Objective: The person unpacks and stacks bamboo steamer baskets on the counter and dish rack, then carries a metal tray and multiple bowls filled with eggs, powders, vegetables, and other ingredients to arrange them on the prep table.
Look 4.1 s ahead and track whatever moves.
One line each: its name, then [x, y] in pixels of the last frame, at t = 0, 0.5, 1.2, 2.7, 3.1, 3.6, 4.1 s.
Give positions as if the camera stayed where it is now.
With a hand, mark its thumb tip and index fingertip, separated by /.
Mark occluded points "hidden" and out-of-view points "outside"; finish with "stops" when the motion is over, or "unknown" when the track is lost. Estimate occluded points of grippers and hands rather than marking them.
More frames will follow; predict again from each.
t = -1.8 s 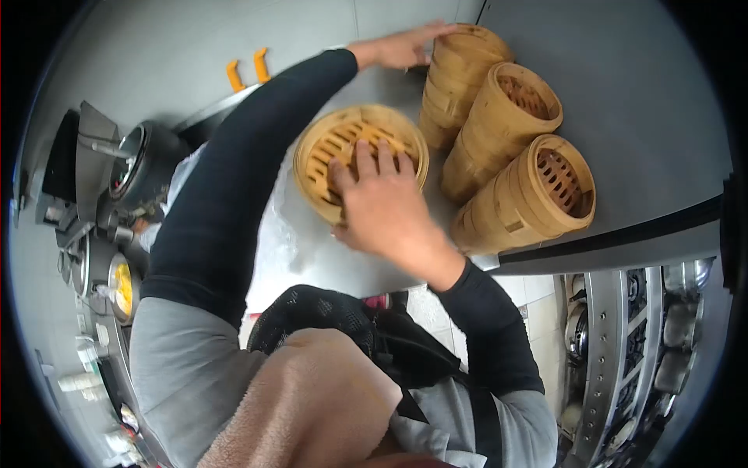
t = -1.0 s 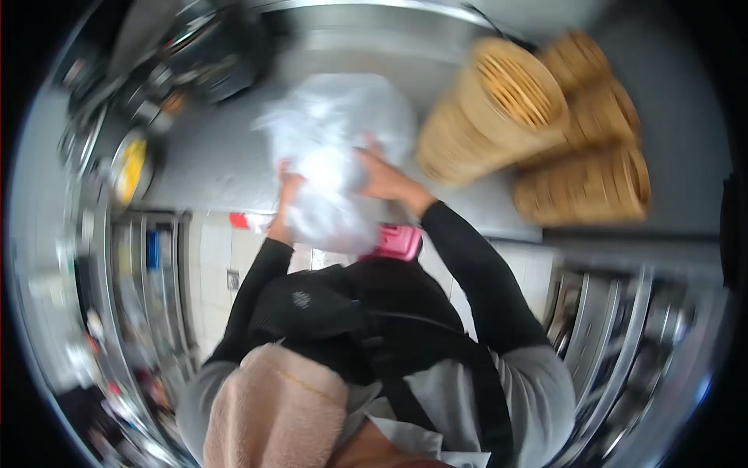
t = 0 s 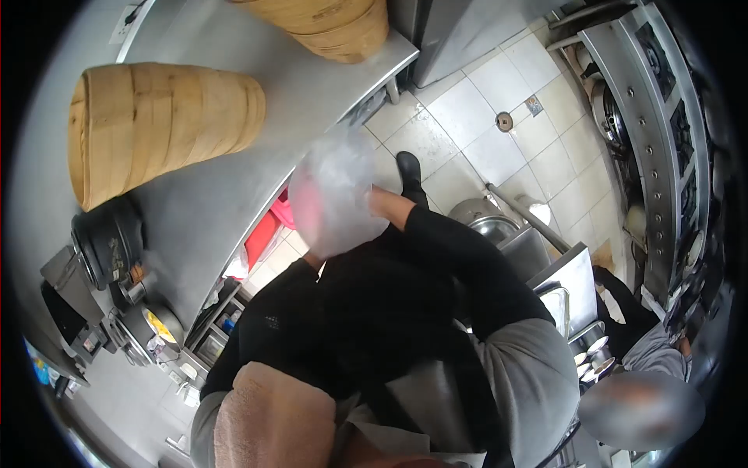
tall stack of bamboo steamers: [164, 123] [164, 123] [164, 123] [203, 132] [422, 202] [645, 252] [678, 194]
translucent plastic bag: [337, 193] [350, 146] [370, 170] [331, 194] hidden hidden hidden
left hand: [361, 220]/[365, 198] [310, 231]/[307, 218] [287, 257]/[288, 250] [195, 154]/[235, 145] [332, 184]/[368, 171] [604, 189]/[596, 189] [648, 118]/[644, 144]
right hand: [352, 185]/[348, 176] [357, 142]/[354, 133] [398, 164]/[405, 152] [260, 114]/[250, 116] [483, 266]/[428, 228] [647, 295]/[640, 261] [669, 213]/[661, 205]

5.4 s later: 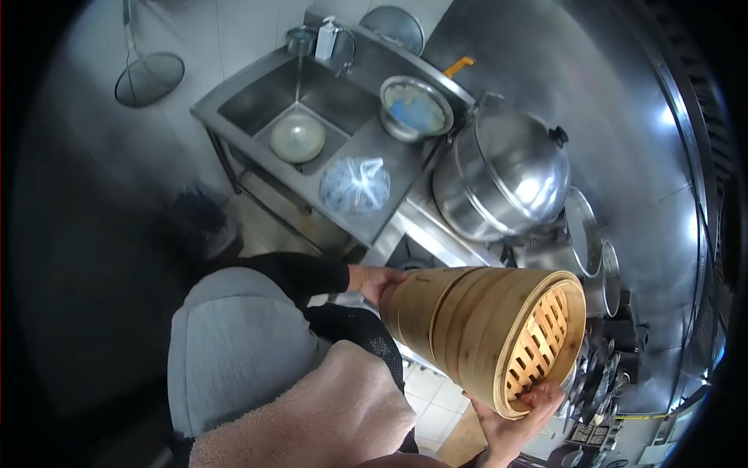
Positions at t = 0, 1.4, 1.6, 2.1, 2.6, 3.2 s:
tall stack of bamboo steamers: [482, 330] [265, 88] [256, 84] [249, 73] [256, 55] [291, 22]
left hand: [406, 277]/[419, 293] [224, 105]/[245, 105] [219, 103]/[237, 99] [218, 92]/[238, 86] [224, 75]/[242, 70] [257, 28]/[280, 22]
right hand: [468, 394]/[529, 396] outside outside outside outside outside

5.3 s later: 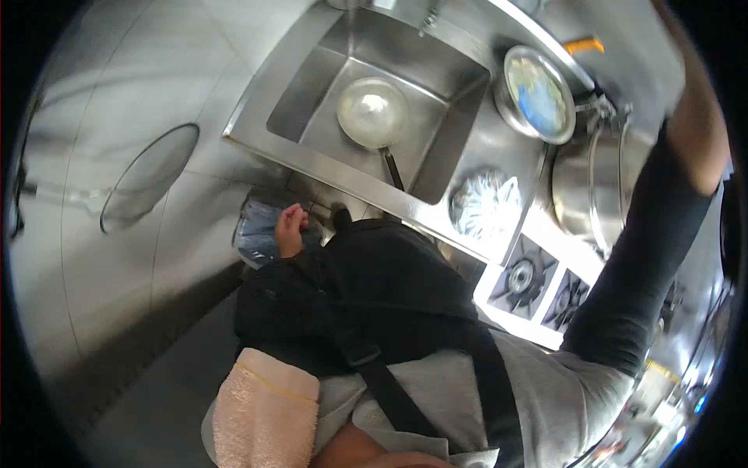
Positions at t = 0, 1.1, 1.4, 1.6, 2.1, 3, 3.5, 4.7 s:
left hand: [297, 210]/[298, 206] [505, 245]/[502, 256] [566, 288]/[563, 290] [546, 321]/[545, 317] [520, 374]/[515, 371] [475, 455]/[481, 454] outside outside

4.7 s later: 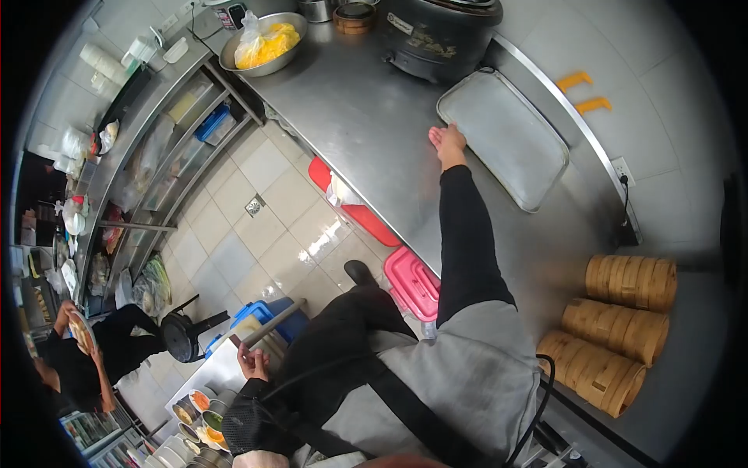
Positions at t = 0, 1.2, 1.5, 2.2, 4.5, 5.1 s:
steel bowl of eggs: outside outside outside outside [297, 462] [505, 229]
large steel container of white powder: outside outside outside outside outside [283, 444]
left hand: [256, 350]/[241, 342] outside outside outside outside [278, 467]/[274, 467]
right hand: [451, 123]/[440, 128] [266, 374]/[268, 369] [294, 436]/[294, 432] outside [310, 458]/[315, 449] [531, 244]/[527, 246]

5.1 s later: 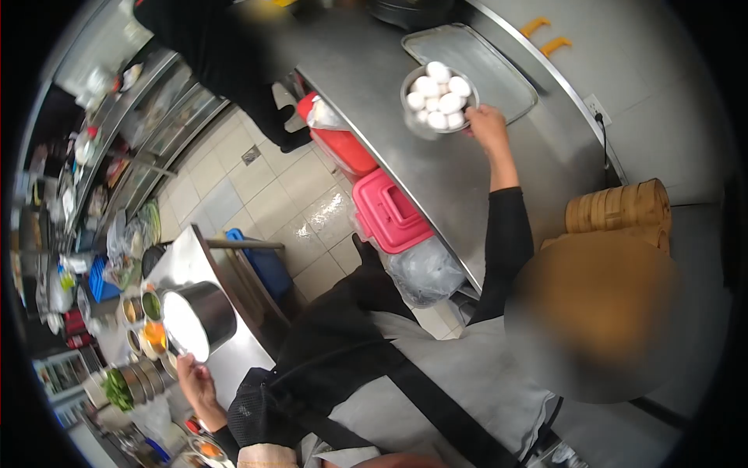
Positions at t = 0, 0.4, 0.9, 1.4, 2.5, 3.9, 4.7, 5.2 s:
steel bowl of eggs: [438, 98] [489, 91] [484, 55] stops
large steel container of white powder: [196, 322] [237, 189] [260, 161] [269, 156] [322, 109] hidden hidden hidden
left hand: [187, 356]/[183, 356] [208, 217]/[203, 219] [230, 180]/[226, 182] [239, 174]/[235, 175] [291, 111]/[290, 112] [240, 328]/[243, 322] outside outside
right hand: [468, 113]/[467, 120] [505, 99]/[502, 106] [493, 125]/[488, 129] [506, 119]/[504, 127] [463, 57]/[457, 64] [388, 83]/[396, 88] [265, 337]/[266, 330] [272, 305]/[274, 302]

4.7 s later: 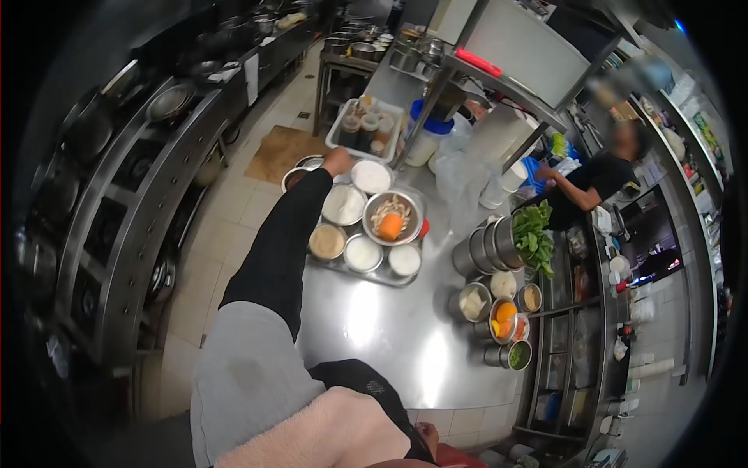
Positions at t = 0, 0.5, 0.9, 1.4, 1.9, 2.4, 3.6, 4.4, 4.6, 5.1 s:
small steel container of off-white flour: [370, 178] [376, 176] [386, 148] [394, 334] [402, 366] [404, 370] outside outside outside outside
steel container of cream-white powder: [342, 205] [342, 205] [342, 205] [342, 205] [342, 205] [330, 205] [499, 272] outside outside outside
left hand: [355, 165]/[345, 162] [358, 168]/[356, 171] [363, 130]/[360, 134] [373, 316]/[372, 314] [381, 316]/[388, 308] [328, 182]/[327, 183] [508, 248]/[503, 245] outside outside outside
right hand: [418, 424]/[419, 425] [424, 434]/[423, 435] [457, 411]/[455, 409] [425, 378]/[424, 366] [411, 388]/[410, 390] [417, 391]/[419, 393] outside outside unknown

